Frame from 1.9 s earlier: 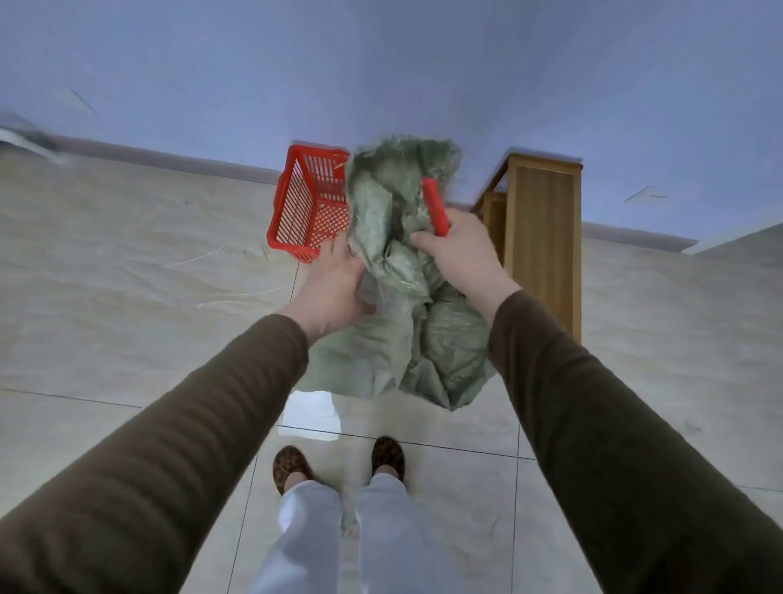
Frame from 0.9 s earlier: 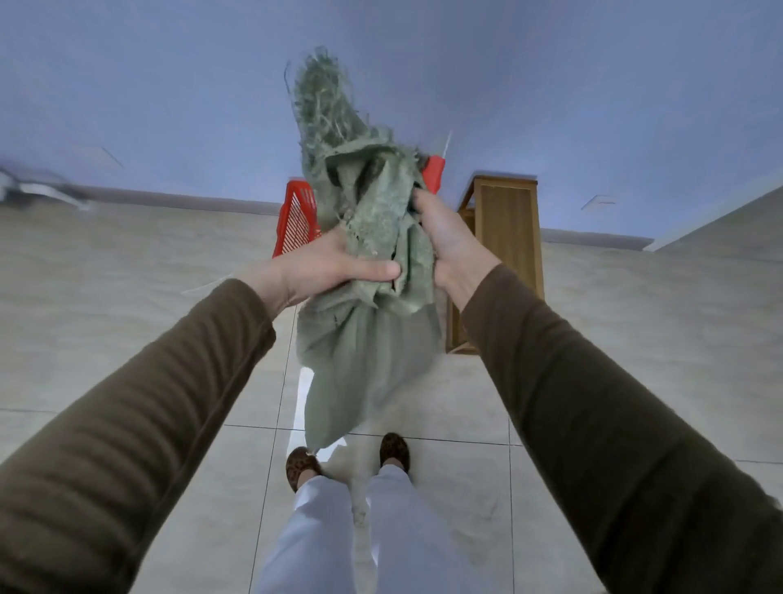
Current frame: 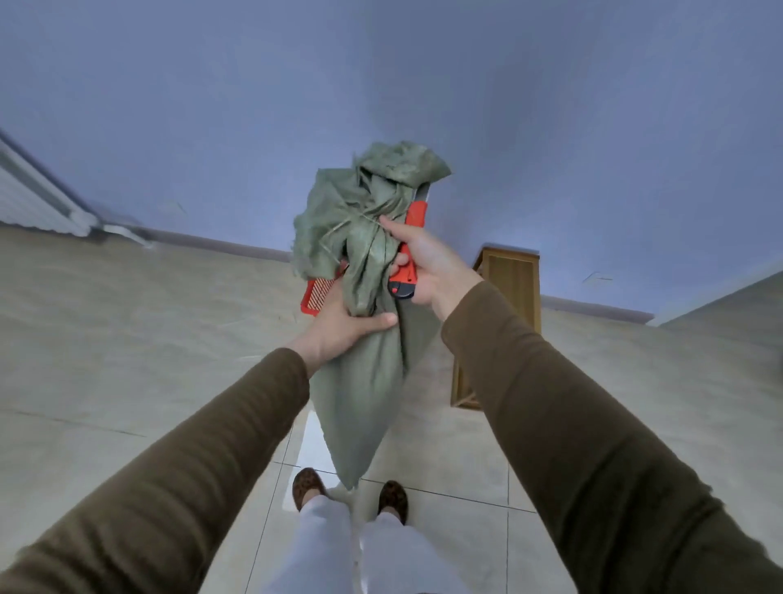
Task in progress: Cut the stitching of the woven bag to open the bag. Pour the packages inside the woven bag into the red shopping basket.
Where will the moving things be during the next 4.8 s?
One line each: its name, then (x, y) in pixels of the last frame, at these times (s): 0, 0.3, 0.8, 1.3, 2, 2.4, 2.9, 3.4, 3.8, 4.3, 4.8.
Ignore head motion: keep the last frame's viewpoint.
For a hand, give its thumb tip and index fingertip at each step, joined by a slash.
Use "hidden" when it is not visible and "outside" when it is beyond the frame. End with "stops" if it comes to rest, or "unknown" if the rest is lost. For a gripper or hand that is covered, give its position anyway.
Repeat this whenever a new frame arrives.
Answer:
green woven bag: (365, 288) (355, 284) (338, 285) (347, 265) (340, 229) (346, 237) (348, 216) (354, 221) (358, 221) (368, 214) (353, 232)
red utility knife: (410, 245) (421, 252) (385, 216) (372, 214) (359, 222) (375, 219) (408, 202) (421, 238) (424, 245) (437, 249) (427, 255)
left hand: (398, 319)/(394, 268) (354, 230)/(356, 223) (348, 227)/(330, 205) (335, 220)/(338, 224) (340, 195)/(353, 197) (338, 195)/(349, 197) (281, 276)/(274, 293) (291, 231)/(303, 245) (276, 229)/(300, 240) (259, 184)/(297, 212) (274, 210)/(279, 208)
right hand: (379, 222)/(384, 233) (381, 250)/(412, 236) (353, 224)/(353, 229) (347, 199)/(339, 207) (328, 227)/(363, 210) (361, 218)/(365, 217) (393, 201)/(393, 202) (410, 222)/(413, 215) (410, 226)/(414, 222) (424, 221)/(426, 227) (423, 243)/(420, 239)

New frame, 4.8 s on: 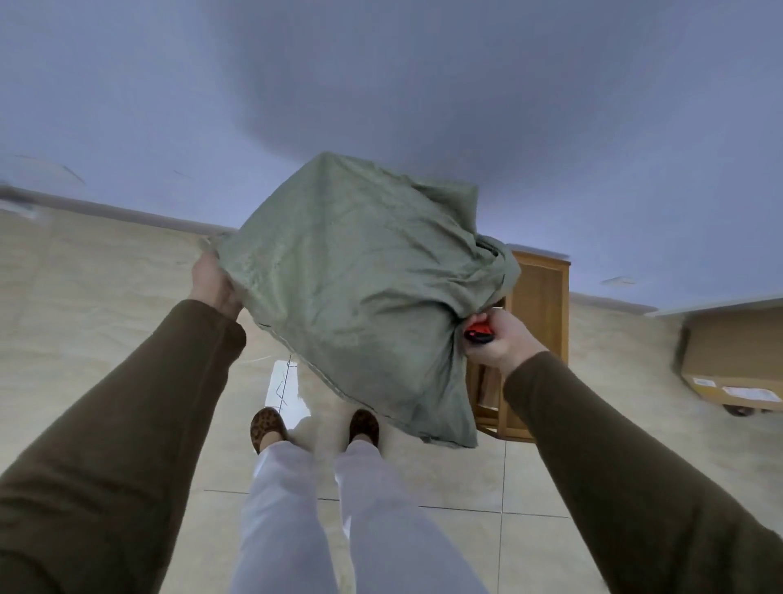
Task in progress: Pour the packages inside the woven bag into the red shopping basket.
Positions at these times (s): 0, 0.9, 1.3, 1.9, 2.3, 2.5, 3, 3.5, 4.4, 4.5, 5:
green woven bag: (367, 288) (397, 247) (381, 251) (399, 310) (408, 304) (414, 291) (416, 272) (434, 241) (486, 187) (491, 198) (559, 125)
red utility knife: (480, 331) (443, 376) (467, 371) (451, 244) (435, 213) (449, 193) (494, 110) outside outside outside hidden
left hand: (233, 245)/(242, 241) (349, 108)/(374, 127) (313, 99)/(335, 116) (403, 265)/(426, 259) (397, 231)/(423, 261) (386, 214)/(416, 241) (394, 165)/(410, 189) (401, 92)/(420, 124) outside outside unknown
right hand: (471, 306)/(471, 306) (434, 371)/(431, 363) (458, 360)/(448, 359) (420, 259)/(419, 250) (412, 226)/(408, 221) (432, 210)/(429, 205) (458, 138)/(461, 137) (512, 44)/outside outside outside unknown

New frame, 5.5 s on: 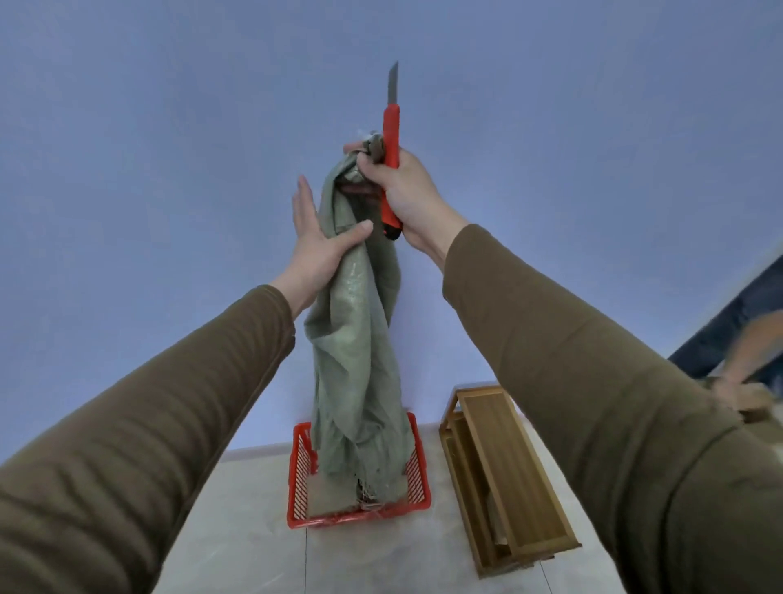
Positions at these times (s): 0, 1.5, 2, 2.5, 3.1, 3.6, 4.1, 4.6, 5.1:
green woven bag: (357, 331) (425, 414) (424, 424) (439, 415) (417, 396) (409, 366) (400, 325) (379, 340) (346, 295)
red utility knife: (391, 157) (453, 308) (453, 345) (472, 335) (463, 333) (459, 294) (442, 252) (423, 272) (384, 225)
left hand: (373, 227)/(321, 182) (445, 313)/(416, 285) (430, 338)/(404, 328) (454, 379)/(436, 324) (428, 323)/(405, 323) (412, 313)/(386, 287) (385, 269)/(379, 227) (373, 288)/(364, 255) (310, 238)/(307, 202)
right hand: (363, 165)/(351, 160) (442, 312)/(434, 312) (441, 353)/(441, 311) (451, 336)/(445, 341) (430, 350)/(435, 322) (426, 300)/(432, 280) (419, 278)/(438, 227) (405, 301)/(421, 253) (367, 248)/(368, 220)

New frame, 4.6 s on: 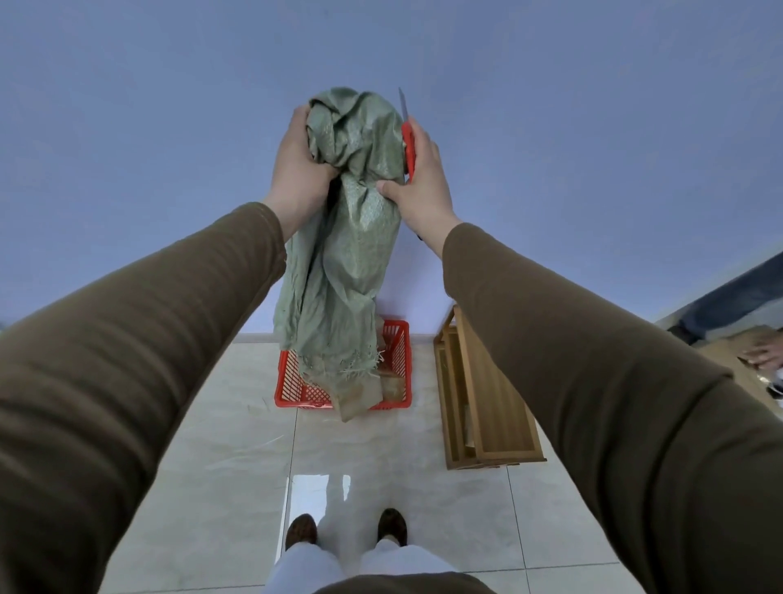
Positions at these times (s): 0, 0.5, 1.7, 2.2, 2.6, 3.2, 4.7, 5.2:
green woven bag: (345, 233) (312, 173) (333, 209) (351, 298) (350, 304) (377, 317) (415, 315) (437, 299)
red utility knife: (409, 151) (365, 80) (394, 110) (390, 164) (408, 188) (436, 219) (470, 258) (494, 290)
left hand: (339, 164)/(330, 116) (264, 88)/(263, 34) (318, 95)/(304, 108) (342, 160)/(319, 146) (359, 189)/(352, 194) (390, 197)/(373, 205) (420, 242)/(374, 233) (438, 286)/(397, 225)
right hand: (381, 187)/(410, 126) (342, 112)/(343, 70) (347, 96)/(357, 101) (349, 150)/(378, 137) (359, 196)/(379, 178) (391, 236)/(417, 199) (431, 267)/(452, 227) (457, 247)/(452, 257)

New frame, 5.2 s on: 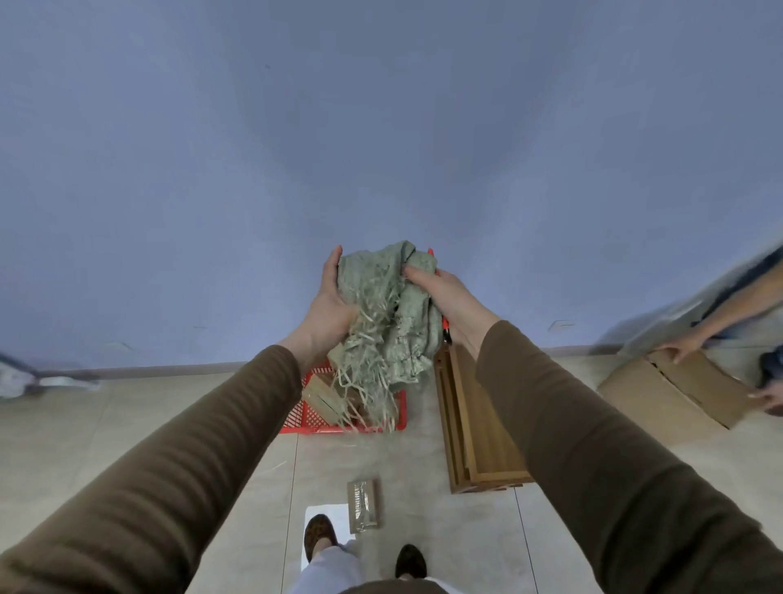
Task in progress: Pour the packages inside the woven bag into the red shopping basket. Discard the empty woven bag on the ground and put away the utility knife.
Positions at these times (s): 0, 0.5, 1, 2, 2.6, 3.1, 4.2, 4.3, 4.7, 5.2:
green woven bag: (385, 318) (389, 337) (402, 351) (485, 360) (605, 368) (603, 349) (542, 369) stops
red utility knife: (442, 306) (437, 294) (431, 295) (532, 360) (641, 372) (647, 364) (565, 374) (562, 372) (560, 370) (567, 365)
left hand: (383, 306)/(343, 250) (369, 286)/(349, 287) (386, 360)/(392, 334) (455, 336)/(472, 351) (623, 392)/(603, 354) (600, 359)/(585, 340) (542, 378)/(525, 364) (537, 376)/(524, 366) (535, 378)/(524, 365) (542, 377)/(521, 364)
right hand: (398, 267)/(401, 277) (393, 299)/(421, 271) (397, 300)/(394, 318) (498, 337)/(496, 350) (609, 354)/(607, 361) (620, 365)/(619, 352) (550, 368)/(553, 366) (549, 367)/(552, 367) (547, 366)/(553, 368) (561, 362)/(563, 363)

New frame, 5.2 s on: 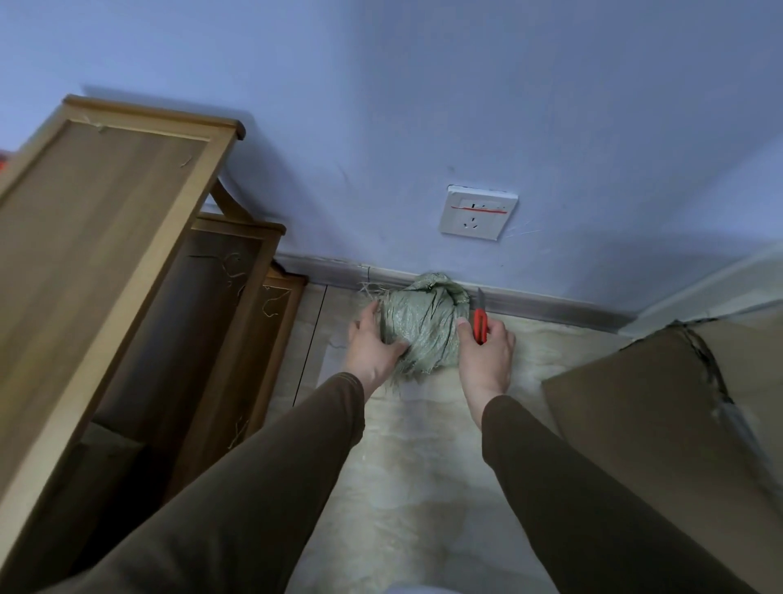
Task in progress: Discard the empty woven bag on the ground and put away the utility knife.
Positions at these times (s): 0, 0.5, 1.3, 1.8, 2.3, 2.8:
red utility knife: (480, 327) (431, 357) hidden hidden hidden outside
left hand: (407, 343)/(375, 302) (388, 349)/(390, 332) unknown
right hand: (464, 317)/(476, 322) (432, 327)/(429, 321) unknown

